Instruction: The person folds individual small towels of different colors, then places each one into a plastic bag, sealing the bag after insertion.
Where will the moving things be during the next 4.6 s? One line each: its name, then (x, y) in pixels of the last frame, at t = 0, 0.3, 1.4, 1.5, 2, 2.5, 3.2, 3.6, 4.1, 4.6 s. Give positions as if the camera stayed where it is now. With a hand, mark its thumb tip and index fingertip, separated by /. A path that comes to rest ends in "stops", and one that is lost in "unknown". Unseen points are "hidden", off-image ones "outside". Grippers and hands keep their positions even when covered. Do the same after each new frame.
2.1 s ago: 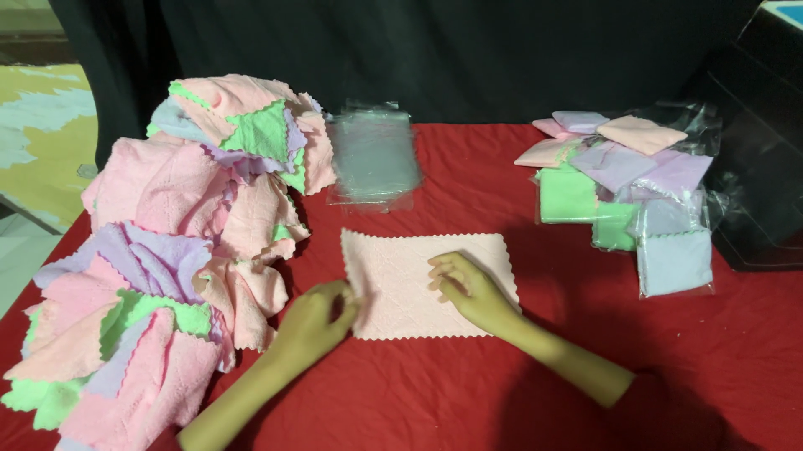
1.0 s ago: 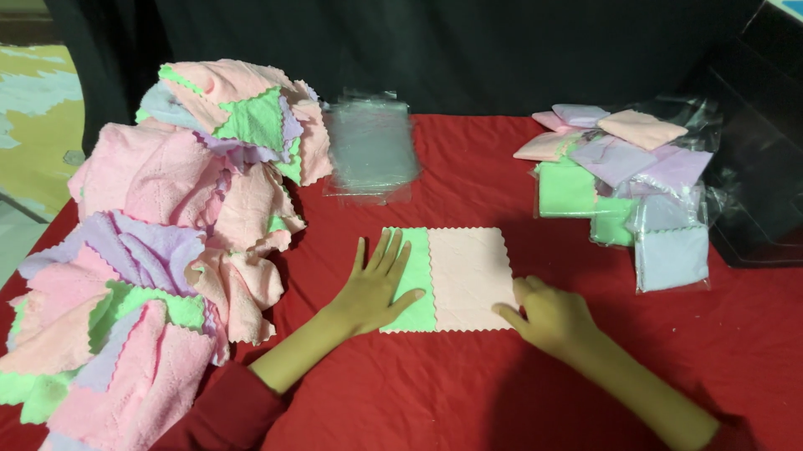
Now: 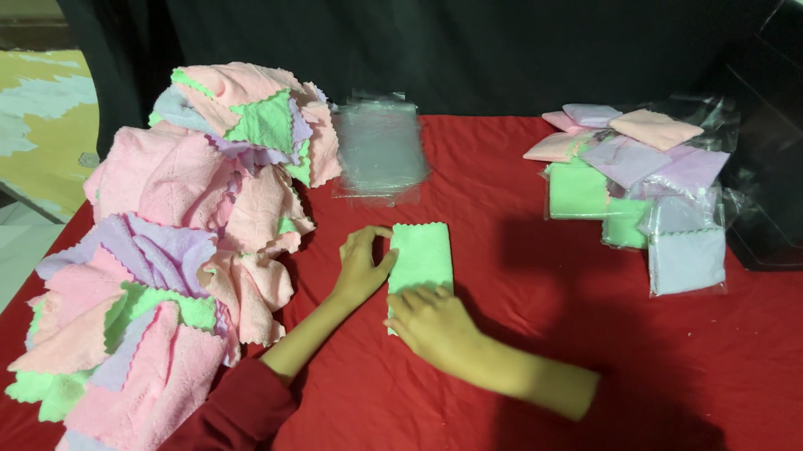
green and pink small towel: (422, 273) (422, 283) (426, 284) (427, 284) (426, 282) (422, 274) (435, 271) (431, 275) (433, 271) (438, 271)
left hand: (394, 252)/(392, 237) (408, 271)/(412, 235) (400, 336)/(404, 320) (392, 323)/(403, 321) (398, 296)/(389, 295) (402, 262)/(391, 259) (421, 254)/(410, 232) (428, 273)/(426, 243) (400, 200)/(393, 168) (416, 230)/(424, 225)
right hand: (386, 320)/(399, 305) (417, 259)/(418, 229) (455, 349)/(436, 304) (455, 358)/(434, 302) (438, 293)/(429, 285) (434, 257)/(439, 249) (465, 254)/(463, 229) (435, 282)/(440, 244) (446, 270)/(449, 235) (485, 204)/(467, 214)

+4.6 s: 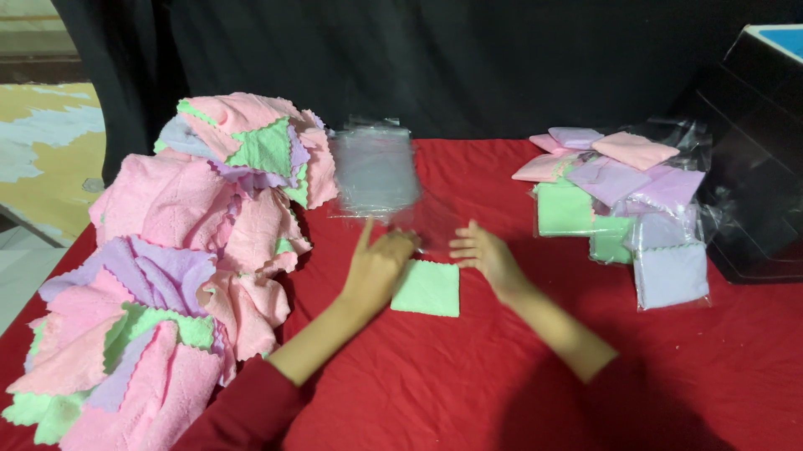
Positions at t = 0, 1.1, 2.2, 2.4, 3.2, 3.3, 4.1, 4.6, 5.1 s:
green and pink small towel: (427, 288) (427, 288) (448, 257) (458, 209) (429, 253) (432, 257) (443, 276) (440, 282) (437, 287)
clear plastic bag: (424, 225) (435, 294) (421, 324) (423, 323) (428, 319) (424, 321) (416, 327) (416, 333) (422, 332)
left hand: (407, 248)/(415, 243) (405, 271)/(427, 262) (419, 298)/(433, 303) (422, 301)/(433, 304) (424, 298)/(434, 292) (420, 294)/(430, 293) (422, 298)/(430, 285) (423, 296)/(437, 280) (423, 296)/(438, 280)
right hand: (473, 222)/(457, 232) (437, 253)/(432, 240) (453, 259)/(454, 226) (464, 217)/(476, 190) (432, 262)/(435, 242) (436, 264)/(441, 241) (428, 275)/(425, 251) (429, 276)/(419, 249) (439, 272)/(435, 245)

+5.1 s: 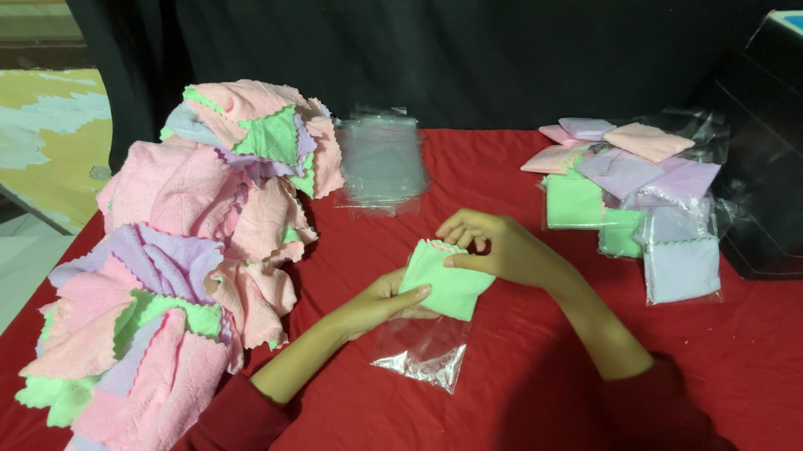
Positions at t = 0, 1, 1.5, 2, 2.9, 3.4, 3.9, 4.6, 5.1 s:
green and pink small towel: (445, 281) (428, 286) (426, 319) (408, 288) (407, 281) (576, 149) (697, 177) stops
clear plastic bag: (429, 326) (427, 302) (426, 304) (404, 269) (402, 265) (585, 127) (720, 182) stops
green and pink small towel: (272, 220) (272, 220) (272, 220) (272, 220) (272, 220) (272, 220) (272, 220) (272, 222) (372, 274)
left hand: (431, 289)/(446, 274) (424, 266)/(432, 255) (419, 265)/(431, 246) (390, 236)/(350, 211) (404, 268)/(383, 242) (379, 247)/(364, 221) (371, 256)/(356, 233) (279, 228)/(278, 224) (418, 286)/(412, 276)
right hand: (448, 265)/(444, 238) (437, 249)/(437, 263) (426, 276)/(425, 291) (444, 230)/(426, 211) (417, 271)/(416, 242) (591, 160)/(626, 136) (531, 179)/(533, 182) (434, 273)/(438, 268) (411, 288)/(401, 258)

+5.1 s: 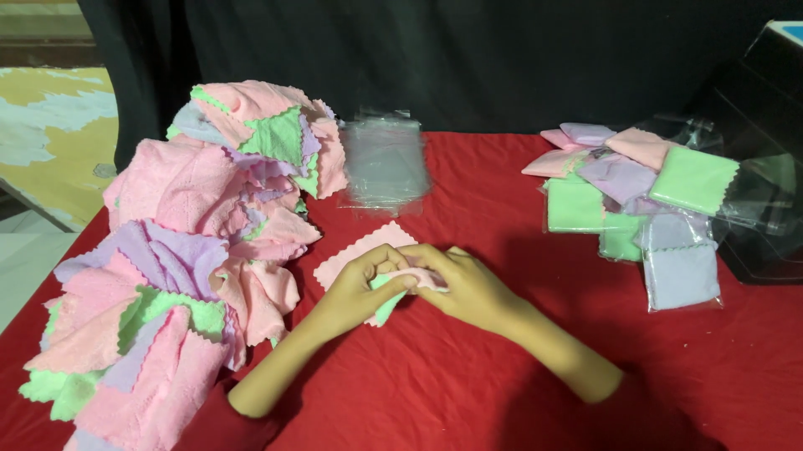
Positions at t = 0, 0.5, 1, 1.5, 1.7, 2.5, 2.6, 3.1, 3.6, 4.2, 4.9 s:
green and pink small towel: (376, 269) (485, 260) (432, 230) (434, 292) (433, 289) (438, 293) (438, 291) (439, 292) (441, 293) (465, 292) (458, 293)
left hand: (420, 284)/(414, 274) (398, 283)/(400, 274) (357, 271)/(355, 257) (408, 277)/(402, 266) (418, 280)/(407, 246) (389, 280)/(368, 247) (388, 281)/(370, 248) (383, 305)/(362, 262) (355, 305)/(341, 308) (428, 278)/(427, 266) (436, 293)/(429, 250)
right hand: (414, 285)/(404, 255) (525, 207)/(520, 205) (518, 245)/(512, 243) (459, 263)/(449, 256) (415, 286)/(414, 252) (482, 283)/(496, 252) (473, 278)/(484, 248) (478, 314)/(486, 269) (522, 291)/(516, 266) (444, 296)/(442, 270) (497, 354)/(494, 335)

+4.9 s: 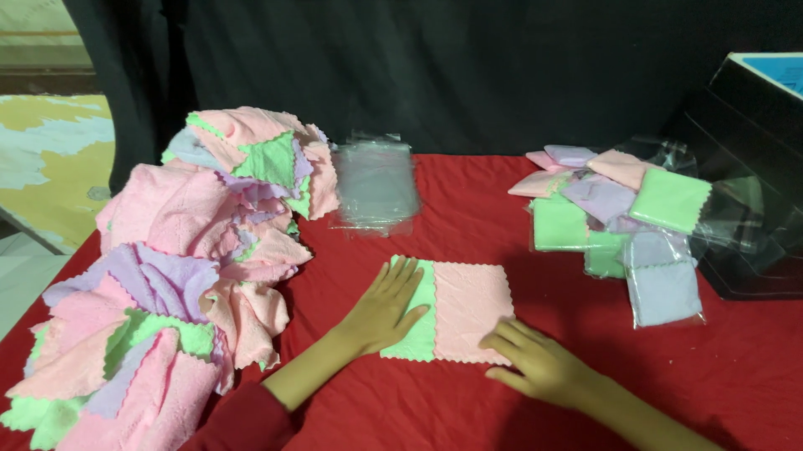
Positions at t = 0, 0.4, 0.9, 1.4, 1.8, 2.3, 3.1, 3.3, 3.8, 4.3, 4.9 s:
green and pink small towel: (447, 311) (445, 314) (415, 303) (416, 311) (416, 310) (418, 311) (420, 306) (418, 316) (424, 308) stops
left hand: (426, 311)/(419, 269) (434, 312)/(423, 270) (399, 270)/(397, 273) (399, 273)/(398, 250) (417, 302)/(415, 269) (420, 308)/(416, 277) (391, 338)/(389, 334) (389, 340)/(387, 340) (407, 305)/(404, 301) (404, 294)/(394, 301) (433, 316)/(429, 276)
right hand: (487, 371)/(484, 353) (514, 335)/(504, 341) (408, 349)/(402, 357) (423, 296)/(413, 274) (414, 326)/(422, 276) (432, 374)/(439, 303) (442, 370)/(424, 315) (456, 343)/(420, 327) (441, 303)/(431, 298) (439, 290)/(437, 262) (421, 323)/(415, 286)

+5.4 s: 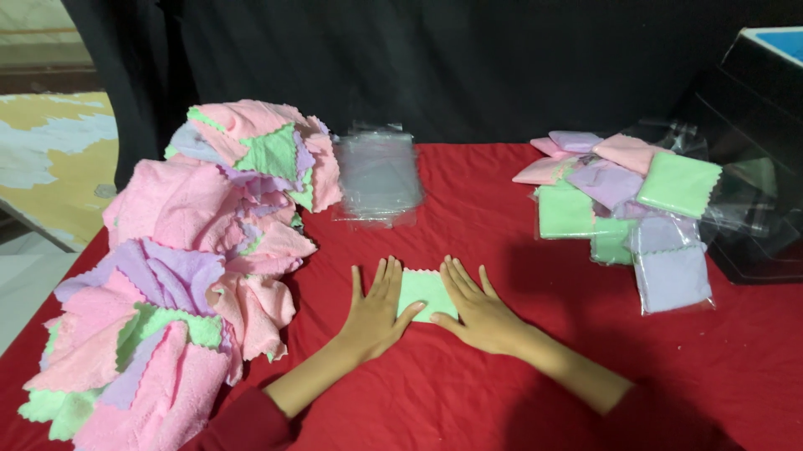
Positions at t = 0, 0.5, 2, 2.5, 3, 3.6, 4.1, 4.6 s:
green and pink small towel: (425, 296) (424, 296) (424, 296) (423, 298) (444, 255) (440, 234) (428, 254) (443, 264)
clear plastic bag: hidden hidden (408, 271) (416, 285) (432, 314) (437, 320) (437, 319) (430, 319)
left hand: (426, 304)/(402, 265) (383, 226)/(391, 216) (390, 252)/(403, 245) (403, 263)/(418, 262) (424, 287)/(441, 291) (428, 299)/(444, 299) (429, 295)/(440, 297) (429, 295)/(439, 292)
right hand: (433, 315)/(440, 269) (467, 245)/(463, 233) (428, 252)/(420, 249) (426, 277)/(429, 266) (446, 246)/(449, 234) (451, 232)/(457, 202) (433, 253)/(436, 229) (442, 270)/(438, 225)

